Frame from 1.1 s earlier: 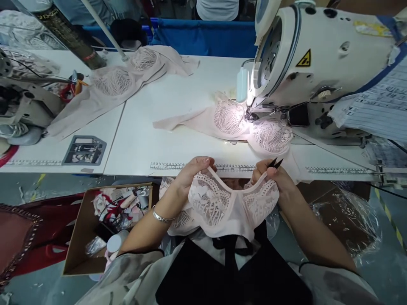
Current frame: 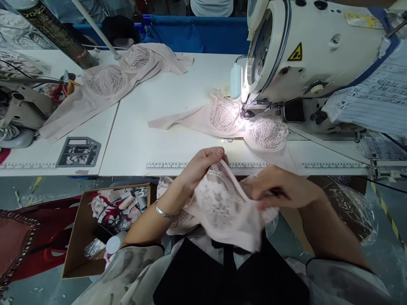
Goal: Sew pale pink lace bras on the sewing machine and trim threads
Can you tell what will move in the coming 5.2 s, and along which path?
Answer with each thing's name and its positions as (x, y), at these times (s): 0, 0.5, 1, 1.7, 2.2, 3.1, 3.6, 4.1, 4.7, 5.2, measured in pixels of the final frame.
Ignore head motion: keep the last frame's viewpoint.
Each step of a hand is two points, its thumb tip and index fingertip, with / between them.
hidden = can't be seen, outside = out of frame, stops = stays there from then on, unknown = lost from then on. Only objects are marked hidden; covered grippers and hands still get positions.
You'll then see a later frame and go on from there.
pale pink lace bra: (230, 206) (258, 206) (245, 198) (242, 191) (246, 187) (254, 197) (260, 195) stops
black thread snips: (271, 194) (279, 184) (270, 189) (303, 180) (299, 172) (301, 185) (311, 178) (311, 180) (335, 175) (302, 179)
left hand: (230, 152)/(220, 161) (250, 196)/(253, 187) (243, 179)/(244, 183) (223, 172)/(221, 172) (221, 169)/(221, 169) (261, 180)/(256, 187) (260, 178)/(255, 185) (259, 180)/(250, 185) (280, 174)/(271, 179) (279, 176)/(273, 179)
right hand: (264, 213)/(265, 213) (254, 187)/(259, 192) (252, 181)/(246, 185) (280, 177)/(282, 183) (275, 165)/(275, 167) (270, 189)/(280, 178) (283, 174)/(286, 179) (284, 175)/(295, 180) (308, 165)/(292, 176) (281, 172)/(277, 170)

